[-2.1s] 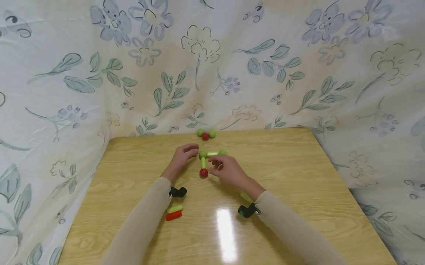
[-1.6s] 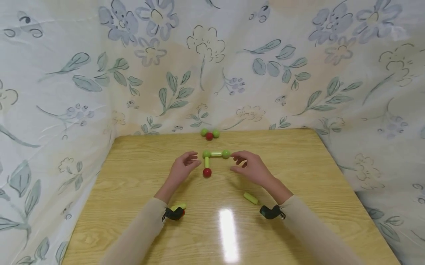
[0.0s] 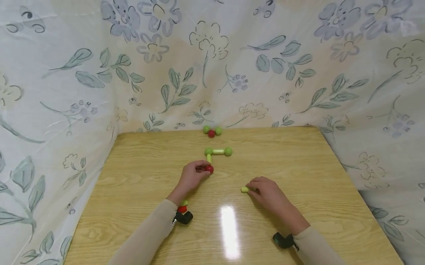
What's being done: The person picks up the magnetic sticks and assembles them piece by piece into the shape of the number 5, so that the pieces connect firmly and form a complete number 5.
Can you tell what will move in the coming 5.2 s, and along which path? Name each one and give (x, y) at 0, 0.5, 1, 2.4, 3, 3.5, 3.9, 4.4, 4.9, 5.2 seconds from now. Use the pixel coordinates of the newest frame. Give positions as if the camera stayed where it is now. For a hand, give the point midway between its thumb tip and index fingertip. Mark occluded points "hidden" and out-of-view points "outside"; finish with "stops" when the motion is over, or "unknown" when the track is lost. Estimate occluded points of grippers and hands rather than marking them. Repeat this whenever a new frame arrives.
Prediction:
light green magnetic stick: (248, 190) (242, 182) (232, 173) (219, 170) stops
right hand: (249, 192) (243, 184) (234, 175) (222, 171) (223, 164) (229, 146) (228, 133) (223, 129) (218, 129) (218, 130)

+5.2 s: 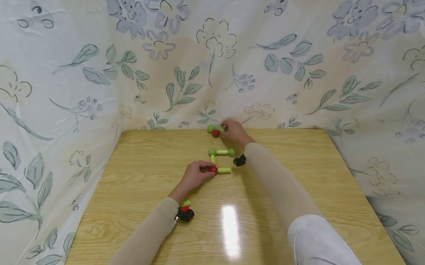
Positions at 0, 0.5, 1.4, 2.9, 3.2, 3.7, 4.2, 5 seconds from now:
green magnetic ball: (222, 130) (224, 128) (238, 134) (239, 167) (237, 170) stops
right hand: (223, 129) (225, 128) (239, 134) (240, 167) (238, 170) stops

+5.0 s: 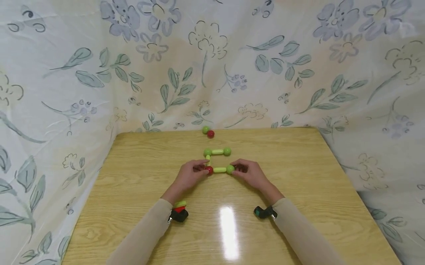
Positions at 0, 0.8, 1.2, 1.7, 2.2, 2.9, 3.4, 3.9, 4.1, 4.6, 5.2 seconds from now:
light green magnetic stick: (179, 205) (179, 205) (180, 206) (179, 210) (177, 204) (213, 189) (225, 185) (231, 182) stops
left hand: (209, 168) (183, 198) (181, 207) (180, 210) (179, 205) (215, 191) (226, 187) (233, 184) stops

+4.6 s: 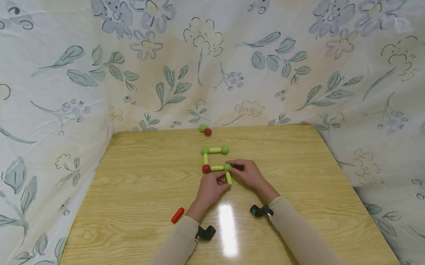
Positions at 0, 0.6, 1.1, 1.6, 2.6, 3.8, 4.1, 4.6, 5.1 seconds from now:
red magnetic ball: (208, 132) (208, 132) (208, 132) (208, 132) (208, 132) (205, 137) (203, 138) stops
left hand: (231, 180) (231, 180) (215, 167) (213, 169) (205, 134) (208, 138) (206, 139) stops

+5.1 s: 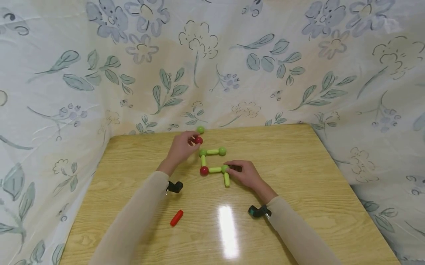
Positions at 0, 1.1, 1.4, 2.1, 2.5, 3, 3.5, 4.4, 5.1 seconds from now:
red magnetic ball: (199, 141) (216, 176) (221, 185) (227, 191) stops
left hand: (201, 141) (219, 179) (224, 187) (229, 192) (229, 191) (227, 186) (202, 154) (188, 183) (180, 216)
right hand: (226, 168) (226, 167) (226, 167) (226, 167) (226, 167) (226, 167) (226, 168) (226, 168) (233, 182)

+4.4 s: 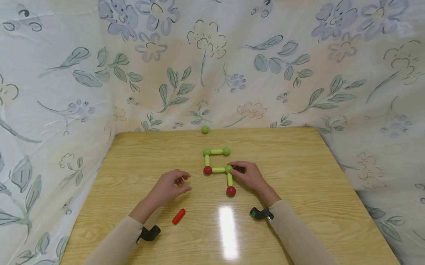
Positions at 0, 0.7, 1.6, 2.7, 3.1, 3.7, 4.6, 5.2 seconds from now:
red magnetic stick: (179, 216) (177, 216) (190, 202) (216, 191) (219, 191) stops
left hand: (192, 183) (183, 216) (191, 205) (217, 193) (219, 193) (214, 180) (202, 131) (205, 132)
right hand: (230, 168) (237, 183) (232, 193) stops

